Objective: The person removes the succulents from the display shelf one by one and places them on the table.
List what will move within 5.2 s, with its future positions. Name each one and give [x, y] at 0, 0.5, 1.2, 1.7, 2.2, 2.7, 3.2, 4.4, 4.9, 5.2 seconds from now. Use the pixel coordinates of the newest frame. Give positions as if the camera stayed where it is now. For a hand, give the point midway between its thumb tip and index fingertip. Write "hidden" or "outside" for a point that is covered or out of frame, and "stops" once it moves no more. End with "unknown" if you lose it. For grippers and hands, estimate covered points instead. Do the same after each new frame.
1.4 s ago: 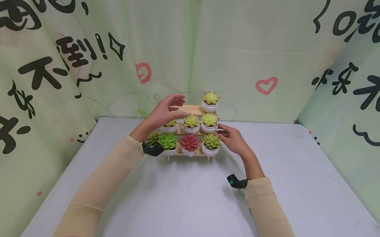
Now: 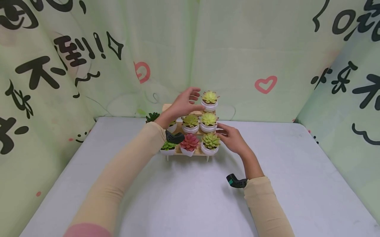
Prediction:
light green succulent in white pot: [210, 101] [210, 101] [210, 100] [209, 100] [207, 98] [203, 97] [196, 98] [176, 109] [167, 112] [160, 115]
left hand: [207, 99] [213, 98] [216, 100] [216, 101] [214, 98] [210, 97] [204, 98] [185, 109] [175, 111] [169, 114]

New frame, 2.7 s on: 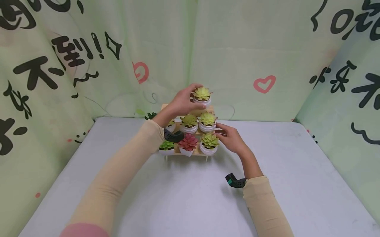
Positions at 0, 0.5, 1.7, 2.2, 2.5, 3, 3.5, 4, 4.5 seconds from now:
light green succulent in white pot: [202, 97] [195, 98] [175, 109] [165, 112] [159, 115] [149, 121] [143, 126] [141, 133] [142, 139]
left hand: [209, 97] [203, 98] [183, 108] [174, 111] [167, 114] [158, 118] [152, 124] [150, 130] [150, 137]

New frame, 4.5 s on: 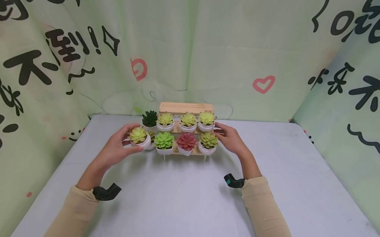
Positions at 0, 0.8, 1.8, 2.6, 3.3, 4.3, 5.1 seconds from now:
light green succulent in white pot: [140, 138] [142, 150] [146, 158] stops
left hand: [148, 136] [151, 147] [155, 156] [156, 158] [154, 141] [158, 125] [162, 125]

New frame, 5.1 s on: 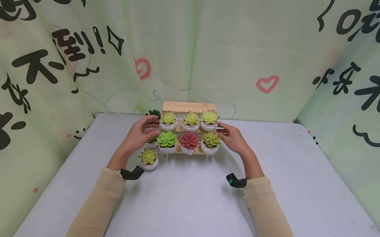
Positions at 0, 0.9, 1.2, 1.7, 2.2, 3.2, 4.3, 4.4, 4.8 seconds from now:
light green succulent in white pot: [168, 121] [168, 121] [168, 121] [168, 120] [165, 119] [154, 126] [149, 146] [150, 148] [155, 157]
left hand: [165, 124] [172, 118] [175, 119] [175, 119] [172, 118] [161, 124] [157, 143] [158, 145] [163, 153]

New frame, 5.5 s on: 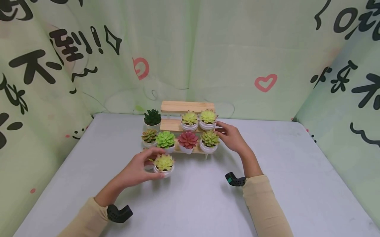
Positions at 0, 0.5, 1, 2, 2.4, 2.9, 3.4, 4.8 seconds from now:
light green succulent in white pot: [164, 165] [165, 164] [174, 170] [191, 176] [195, 175] [202, 174] [206, 174] [206, 174]
left hand: [172, 162] [173, 161] [181, 167] [198, 173] [202, 173] [208, 172] [212, 172] [204, 169]

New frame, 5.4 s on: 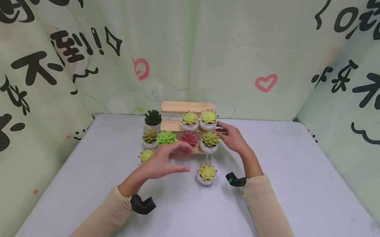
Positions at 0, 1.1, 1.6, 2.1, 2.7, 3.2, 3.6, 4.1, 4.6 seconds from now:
left hand: [196, 159] [189, 138] [189, 127] [191, 121] [194, 119] [196, 120] stops

